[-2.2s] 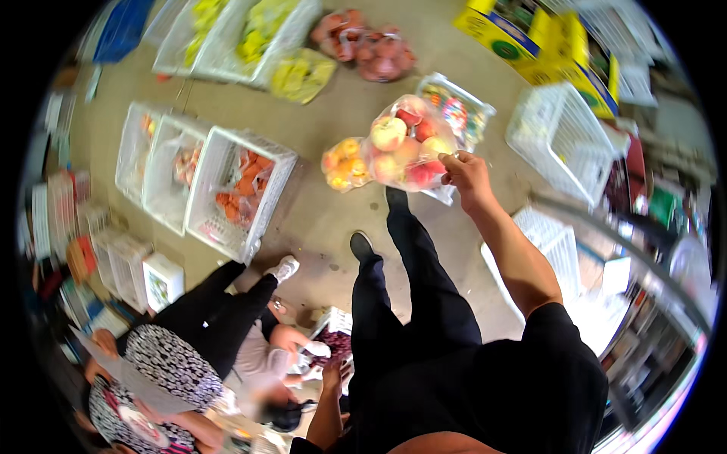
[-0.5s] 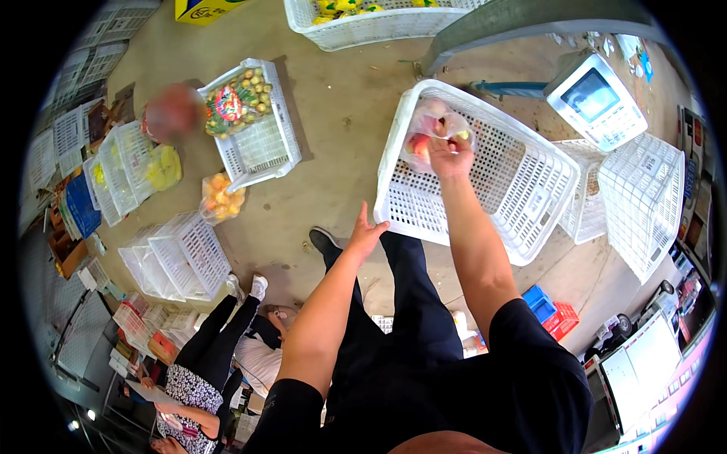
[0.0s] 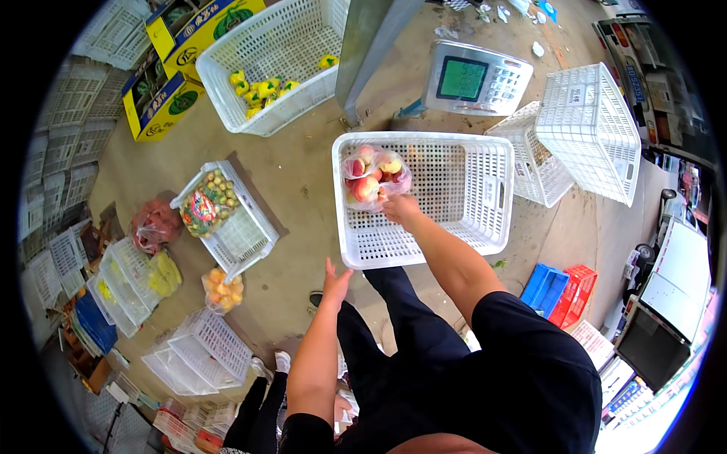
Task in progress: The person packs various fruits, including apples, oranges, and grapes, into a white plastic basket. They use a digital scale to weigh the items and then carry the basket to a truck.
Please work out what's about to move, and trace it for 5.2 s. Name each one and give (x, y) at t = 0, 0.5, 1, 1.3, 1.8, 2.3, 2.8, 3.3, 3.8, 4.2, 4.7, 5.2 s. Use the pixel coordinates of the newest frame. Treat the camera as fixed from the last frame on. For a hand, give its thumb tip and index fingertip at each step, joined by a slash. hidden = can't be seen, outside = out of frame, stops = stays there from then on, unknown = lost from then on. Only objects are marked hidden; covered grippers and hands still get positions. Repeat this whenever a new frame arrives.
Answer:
left hand: (350, 270)/(327, 258) (305, 296)/(289, 285) (309, 363)/(300, 354) (322, 373)/(319, 366) (329, 376)/(326, 369) (346, 374)/(338, 367) (365, 390)/(358, 385) (371, 376)/(360, 372) (372, 373)/(363, 369) (374, 374)/(364, 370) (364, 381)/(356, 377) (328, 385)/(322, 377)
right hand: (388, 196)/(387, 198) (422, 234)/(421, 235) (411, 248)/(412, 246) (431, 270)/(432, 267) (442, 264)/(445, 264) (489, 150)/(497, 125) (478, 111)/(494, 82) (469, 96)/(485, 70) (467, 80)/(479, 62) (465, 79)/(479, 61) (476, 88)/(483, 69) (389, 221)/(390, 214)

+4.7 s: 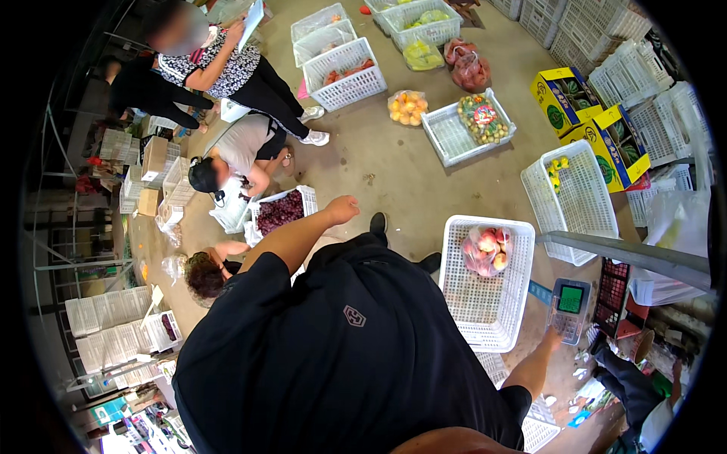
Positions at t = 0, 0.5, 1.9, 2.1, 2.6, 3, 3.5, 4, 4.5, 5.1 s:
left hand: (358, 212)/(355, 205) (349, 178)/(351, 174) (323, 92)/(325, 95) (322, 81)/(325, 83) (323, 90)/(325, 91) (331, 90)/(333, 91) (318, 87)/(320, 88) (318, 96)/(320, 97) (311, 108)/(312, 110) (292, 113)/(295, 116)
right hand: (552, 325)/(561, 332) (471, 256)/(474, 258) (414, 82)/(418, 85) (399, 89)/(407, 89) (398, 92)/(402, 95) (408, 89)/(412, 92) (380, 84)/(382, 87) (404, 80)/(408, 82) (425, 114)/(425, 116) (386, 67)/(389, 70)

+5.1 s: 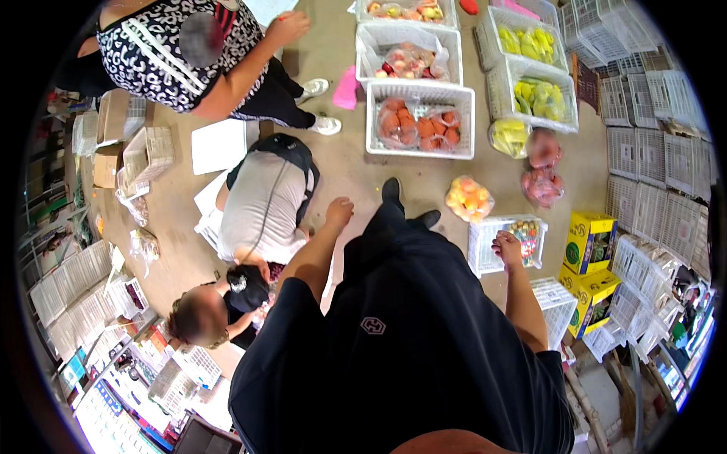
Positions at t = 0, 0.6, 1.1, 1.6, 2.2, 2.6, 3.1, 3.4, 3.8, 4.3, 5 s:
clear bag of orange fruit: (469, 199) (469, 199) (469, 199) (469, 199) (468, 198) (464, 198) (467, 288) (472, 358) (468, 394) (456, 372) (452, 364)
left hand: (351, 206)/(350, 202) (338, 188)/(339, 185) (347, 230)/(349, 225) (364, 314)/(364, 312) (335, 335)/(334, 335) (331, 325)/(330, 324) (332, 290)/(330, 288) (342, 285)/(343, 284) (370, 306)/(371, 301) (375, 362)/(373, 353) (377, 374)/(374, 364)
right hand: (498, 238)/(497, 237) (492, 236)/(491, 237) (494, 246)/(496, 240) (477, 239)/(483, 231) (471, 208)/(471, 210) (468, 208)/(467, 208) (473, 307)/(471, 304) (474, 382)/(473, 374) (467, 412)/(466, 408) (458, 389)/(457, 386) (452, 381)/(450, 379)

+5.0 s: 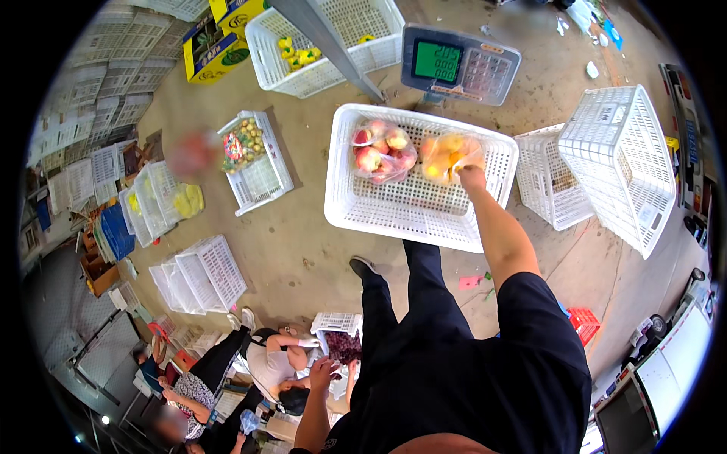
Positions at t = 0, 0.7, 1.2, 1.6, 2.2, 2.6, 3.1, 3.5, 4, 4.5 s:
left hand: (330, 362)/(328, 357) (330, 346)/(327, 340) (333, 348)/(330, 341) (329, 351)/(329, 346) (330, 358)/(329, 351) (332, 356)/(331, 352) (339, 355)/(338, 350) (343, 358)/(344, 353) (338, 359)/(338, 354) (334, 360)/(333, 354)
right hand: (461, 172)/(464, 170) (456, 218)/(458, 215) (454, 194)/(456, 193) (458, 182)/(459, 181) (484, 111)/(502, 83) (486, 106)/(505, 77) (485, 99)/(501, 72) (491, 99)/(508, 73) (482, 101)/(499, 73) (485, 105)/(505, 76)

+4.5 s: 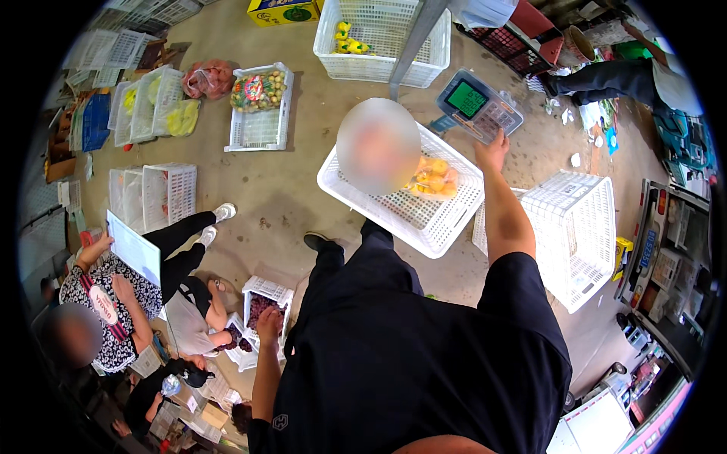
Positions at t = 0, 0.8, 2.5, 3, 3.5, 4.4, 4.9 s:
left hand: (276, 312)/(275, 307) (275, 309)/(274, 304) (277, 315)/(277, 310) (287, 306)/(288, 303) (271, 308)/(271, 303) (268, 327)/(270, 322) (266, 319)/(267, 315)
right hand: (480, 143)/(503, 129) (481, 141)/(503, 128) (477, 140)/(502, 128) (505, 134)/(517, 122) (440, 206)/(447, 204) (357, 230)/(358, 227) (370, 231)/(372, 230)

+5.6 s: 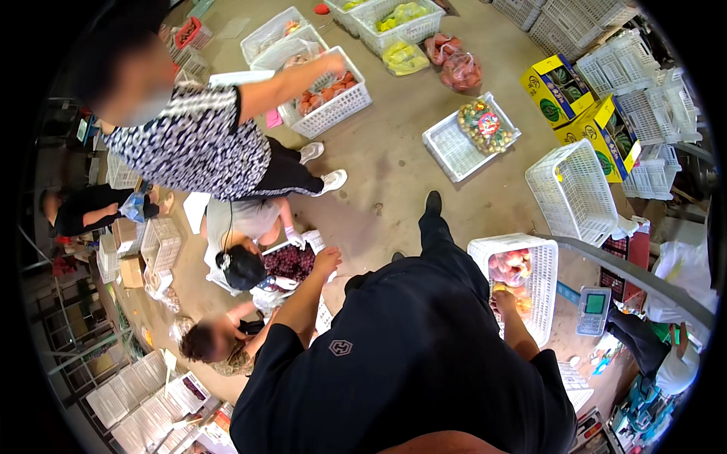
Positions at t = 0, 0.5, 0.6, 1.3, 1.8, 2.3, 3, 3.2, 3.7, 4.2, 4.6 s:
bag of sweet potatoes: (443, 49) (443, 49) (443, 49) (443, 49) (443, 49) (440, 54) (451, 48) (458, 47) (480, 50) (509, 100) (539, 160)
bag of sweet potatoes: (461, 72) (461, 72) (461, 72) (461, 72) (461, 72) (461, 72) (482, 58) (487, 68) (483, 119) (491, 201) (506, 246)
left hand: (340, 254)/(339, 249) (348, 170)/(348, 171) (346, 145)/(345, 146) (394, 43)/(393, 46) (430, 45)/(428, 37) (437, 61)/(433, 59) (443, 39)/(441, 39) (458, 31)/(452, 35) (484, 27)/(479, 28) (530, 63)/(527, 60) (557, 140)/(555, 138)
right hand: (494, 294)/(493, 296) (512, 164)/(511, 169) (499, 146)/(500, 151) (482, 88)/(484, 92) (467, 63)/(477, 57) (463, 71)/(465, 74) (482, 39)/(479, 44) (488, 39)/(481, 43) (495, 89)/(482, 92) (512, 165)/(497, 171) (526, 249)/(516, 246)

